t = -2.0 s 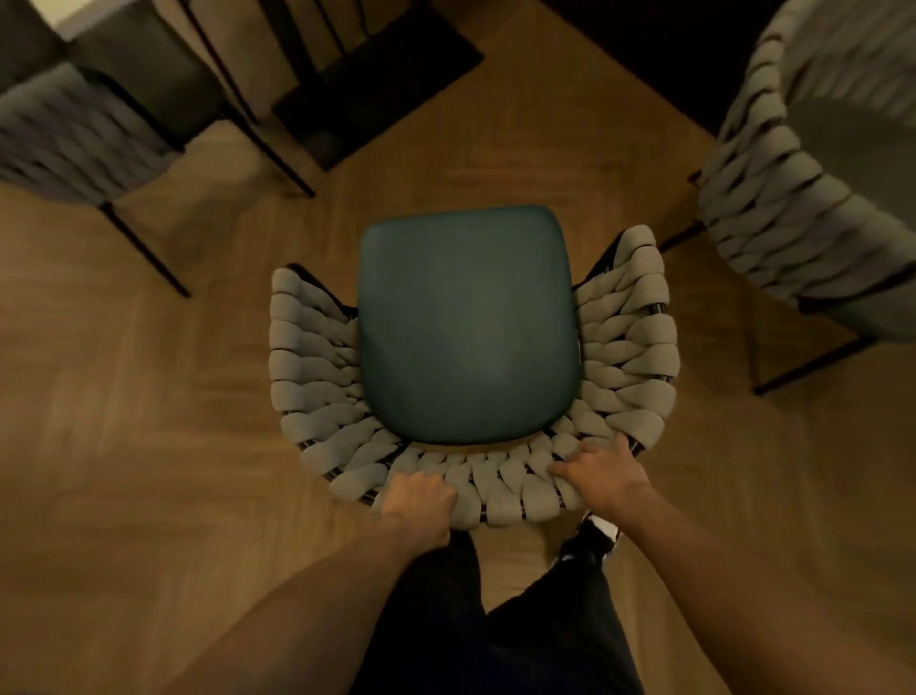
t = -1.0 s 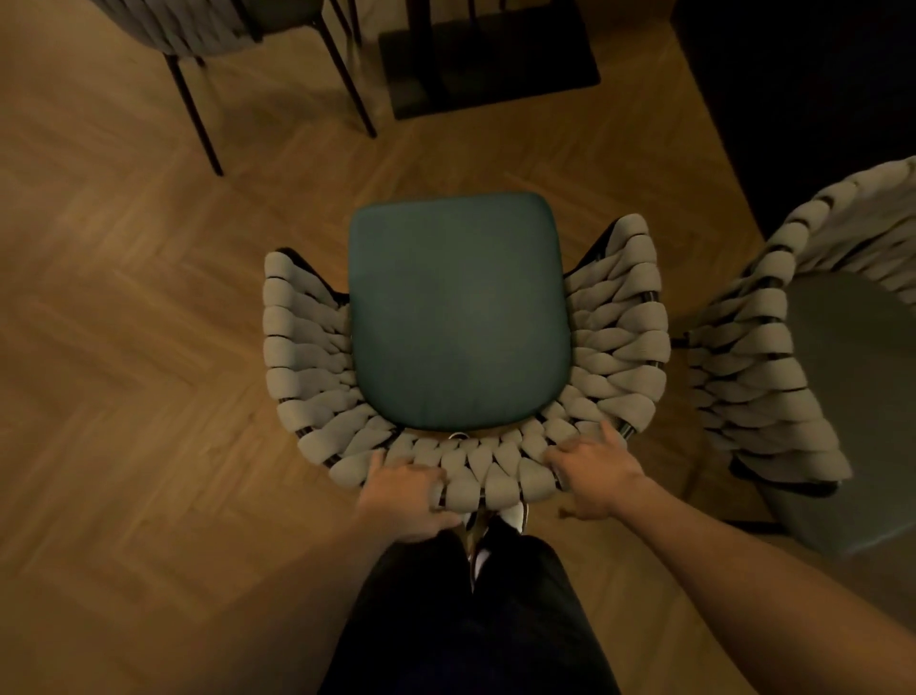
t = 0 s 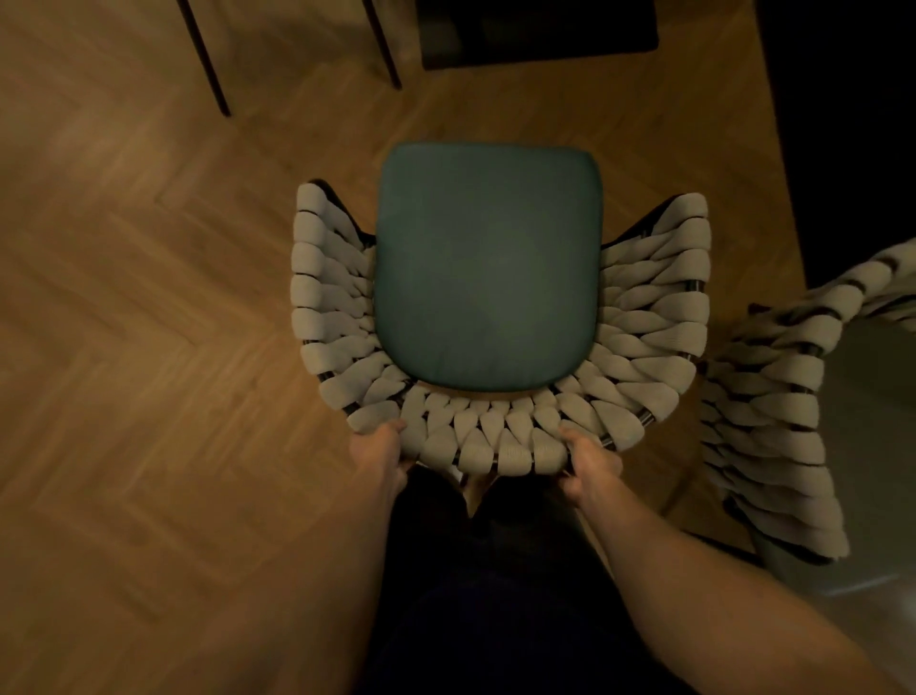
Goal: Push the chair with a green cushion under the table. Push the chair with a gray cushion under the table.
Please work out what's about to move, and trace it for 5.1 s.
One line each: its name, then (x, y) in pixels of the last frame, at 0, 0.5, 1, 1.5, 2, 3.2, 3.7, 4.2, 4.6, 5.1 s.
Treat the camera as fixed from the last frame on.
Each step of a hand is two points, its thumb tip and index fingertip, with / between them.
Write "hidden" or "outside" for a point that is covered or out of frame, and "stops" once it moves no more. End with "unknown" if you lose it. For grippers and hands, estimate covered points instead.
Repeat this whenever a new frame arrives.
woven chair with green cushion: (490, 287) (521, 127) (534, 19) (528, 1) outside (385, 91) stops
woven chair with gray cushion: (859, 437) (859, 437) (859, 437) (859, 437) (859, 437) (859, 437) outside outside outside (908, 445)
left hand: (405, 421)/(386, 415) (449, 256)/(431, 262) (473, 149)/(453, 165) (461, 123)/(440, 141) (484, 112)/(474, 138) (841, 200)/(823, 201) outside outside (914, 242)/(893, 271) (789, 302)/(780, 323)
right hand: (551, 429)/(576, 438) (597, 245)/(612, 254) (618, 118)/(622, 131) (606, 109)/(607, 123) (613, 105)/(615, 124) (838, 272)/(820, 283) (896, 297)/(890, 309) (832, 286)/(836, 312) (798, 315)/(807, 324) (726, 415)/(735, 411)

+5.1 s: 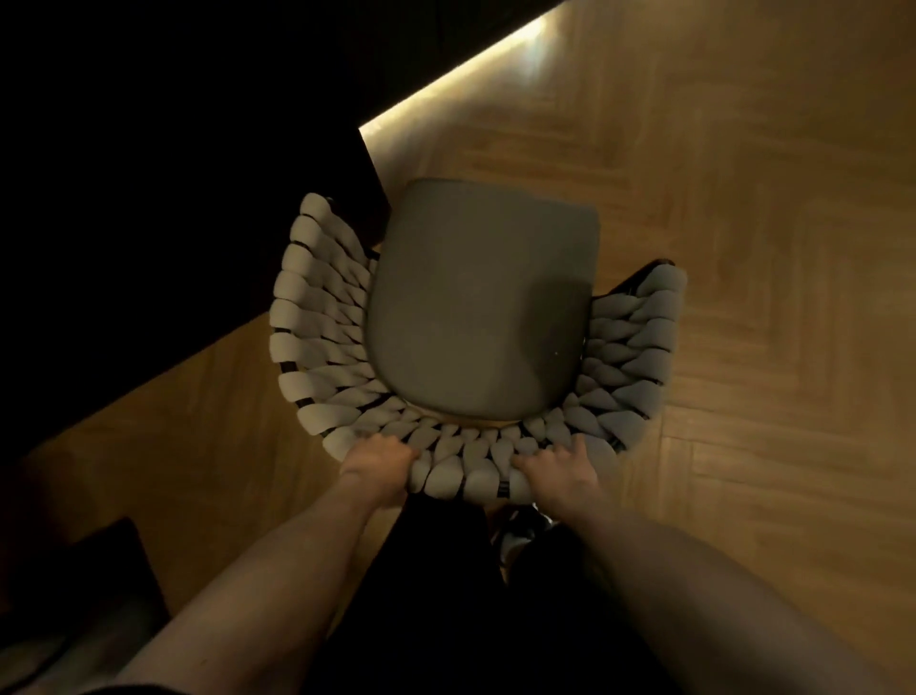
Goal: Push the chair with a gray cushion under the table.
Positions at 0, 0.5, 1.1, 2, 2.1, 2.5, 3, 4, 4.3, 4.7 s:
woven chair with gray cushion: (478, 315) (470, 297) (493, 267) (446, 221) (447, 217) (462, 169) (414, 253) (96, 367) (24, 415) outside
left hand: (398, 483)/(414, 460) (498, 487)/(489, 470) (606, 412)/(583, 408) (593, 231)/(573, 243) (593, 226)/(569, 241) (586, 254)/(607, 307) (559, 300)/(565, 302) (290, 406)/(301, 406) (216, 448)/(236, 446) (154, 495)/(172, 485)
right hand: (529, 490)/(514, 461) (603, 414)/(574, 402) (632, 293)/(603, 306) (510, 156)/(505, 190) (505, 154)/(503, 186) (488, 127)/(445, 115) (489, 181)/(496, 192) (219, 278)/(232, 275) (153, 312)/(170, 305) (102, 349)/(119, 342)

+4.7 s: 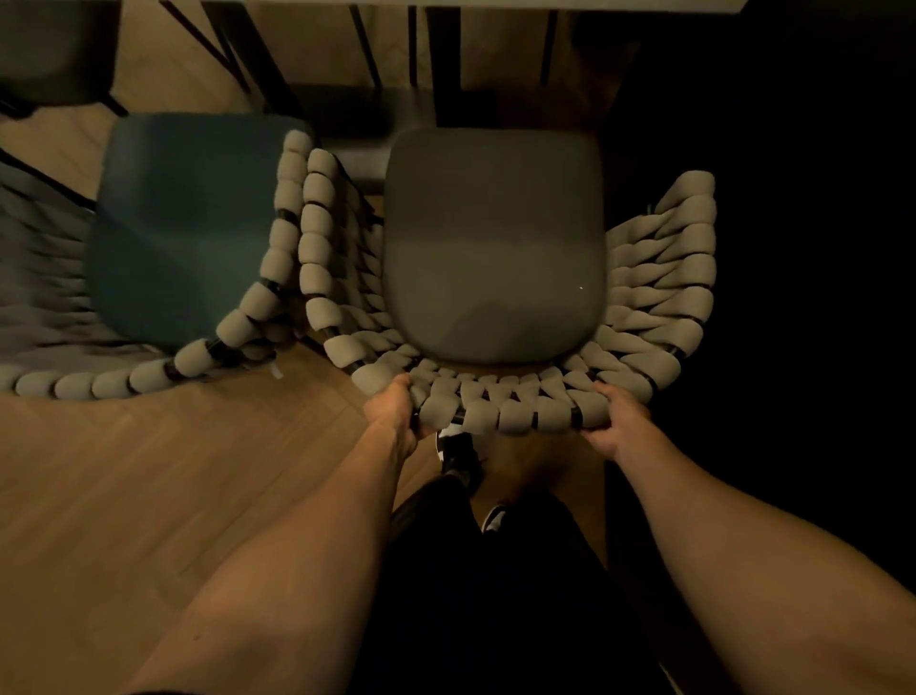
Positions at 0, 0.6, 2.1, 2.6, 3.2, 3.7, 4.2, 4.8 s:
woven chair with gray cushion: (495, 265) (496, 249) (516, 211) (518, 184) (514, 184) (521, 181) (522, 186) (523, 188)
left hand: (412, 375)/(418, 381) (397, 330)/(392, 345) (368, 216)/(354, 219) (384, 166)/(354, 175) (482, 299)/(503, 265) (500, 270)/(517, 253) (495, 287)/(513, 264) (501, 289)/(519, 265)
right hand: (588, 383)/(594, 384) (614, 331)/(612, 352) (686, 252)/(704, 246) (678, 198)/(710, 201) (578, 305)/(560, 268) (600, 290)/(574, 258) (594, 299)/(571, 266) (603, 301)/(578, 267)

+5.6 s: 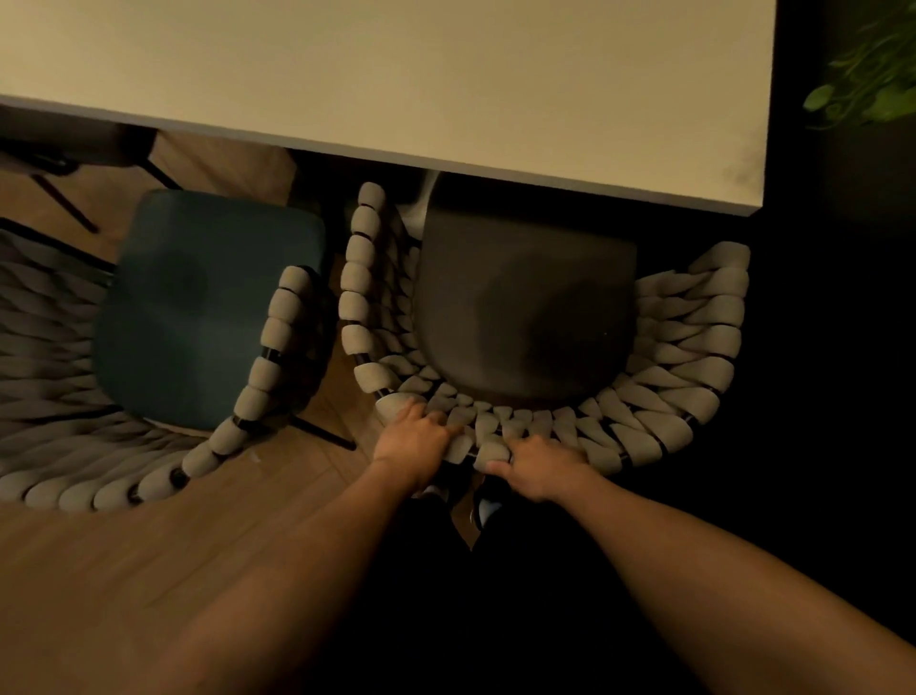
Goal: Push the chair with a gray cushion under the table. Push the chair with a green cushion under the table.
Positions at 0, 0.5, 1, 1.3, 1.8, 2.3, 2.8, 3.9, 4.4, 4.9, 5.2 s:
woven chair with green cushion: (189, 327) (189, 327) (189, 327) (189, 327) (189, 327) (181, 330) (197, 325) (189, 324) (178, 318) (198, 278) (207, 265)
left hand: (443, 455)/(462, 422) (440, 442)/(461, 415) (441, 449)/(460, 413) (405, 437)/(407, 408) (168, 536)/(178, 511) (23, 544)/(42, 522) outside outside/(14, 409) outside (17, 358)/(29, 346) (42, 340)/(53, 332)
right hand: (485, 460)/(510, 444) (487, 460)/(509, 446) (482, 460)/(508, 442) (430, 473)/(448, 433) (203, 558)/(235, 497) (74, 532)/(100, 502) (67, 517)/(121, 479) (160, 450)/(159, 459) (139, 460)/(179, 451) (173, 412)/(208, 405) (199, 386)/(231, 383)

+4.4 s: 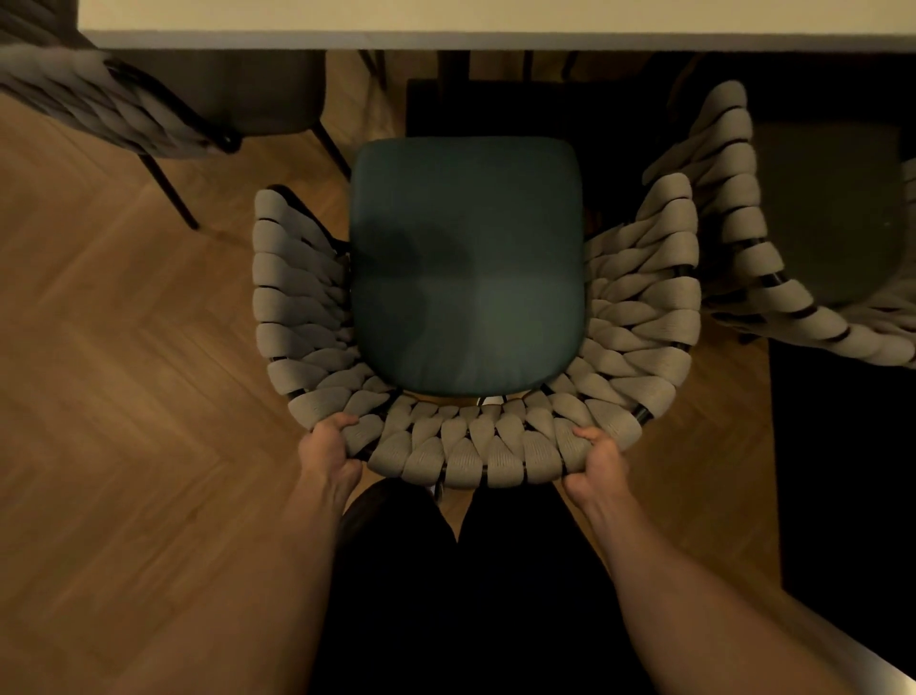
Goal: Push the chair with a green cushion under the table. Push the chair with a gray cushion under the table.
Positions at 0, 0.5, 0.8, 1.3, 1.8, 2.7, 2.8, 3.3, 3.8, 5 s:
woven chair with green cushion: (468, 287) (485, 241) (481, 228) (480, 222) (481, 218) (483, 221) (484, 220) (486, 221) outside outside
left hand: (359, 420)/(347, 403) (380, 354)/(364, 342) (387, 331)/(370, 324) (388, 321)/(371, 315) (380, 301)/(371, 307) (459, 373)/(459, 338) (461, 376)/(462, 340) (448, 338)/(451, 327) (351, 349)/(354, 345) outside
right hand: (564, 432)/(573, 418) (584, 376)/(592, 365) (582, 346)/(587, 340) (581, 337)/(581, 335) (594, 310)/(586, 329) (535, 375)/(534, 342) (535, 376)/(536, 342) (518, 366)/(523, 342) (403, 357)/(412, 335) outside

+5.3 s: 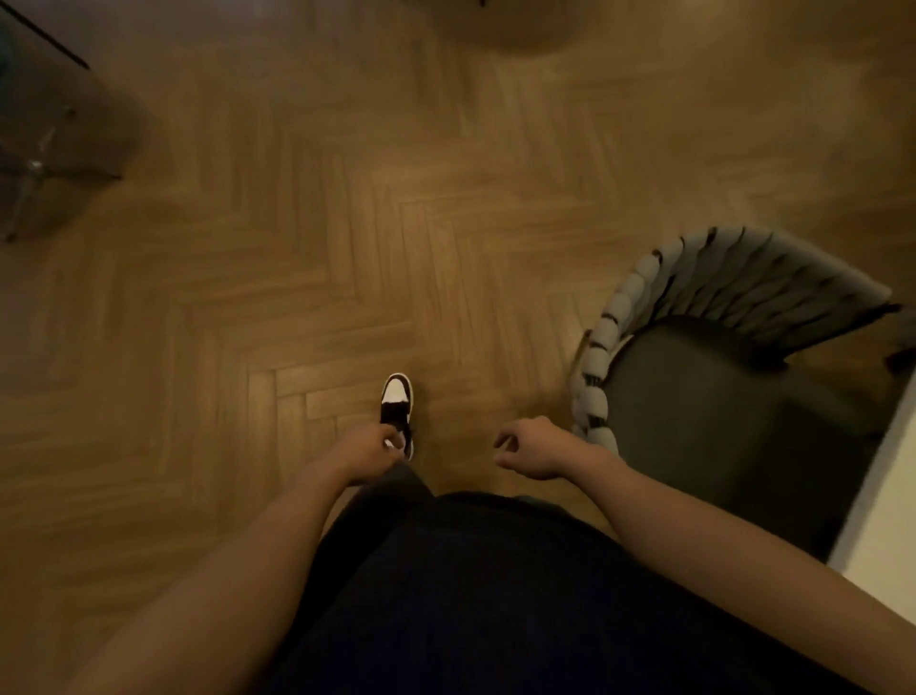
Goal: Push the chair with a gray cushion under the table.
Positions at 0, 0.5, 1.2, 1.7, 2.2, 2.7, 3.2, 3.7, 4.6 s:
woven chair with dark gray cushion: (716, 416) (716, 416) (716, 416) (716, 416) (738, 402) (742, 403) (745, 405) (753, 402) (743, 403)
left hand: (402, 454)/(401, 453) (429, 232)/(428, 235) (619, 179)/(614, 189) (704, 226)/(703, 229) (731, 259)/(730, 265) (740, 259)/(741, 261) (742, 261)/(740, 266) (656, 298)/(676, 320) (645, 293)/(658, 316)
right hand: (493, 458)/(494, 447) (503, 278)/(506, 280) (612, 261)/(612, 268) (626, 290)/(593, 302) (638, 345)/(623, 354) (641, 342)/(625, 352) (650, 351)/(633, 359) (653, 321)/(655, 351) (633, 314)/(631, 343)

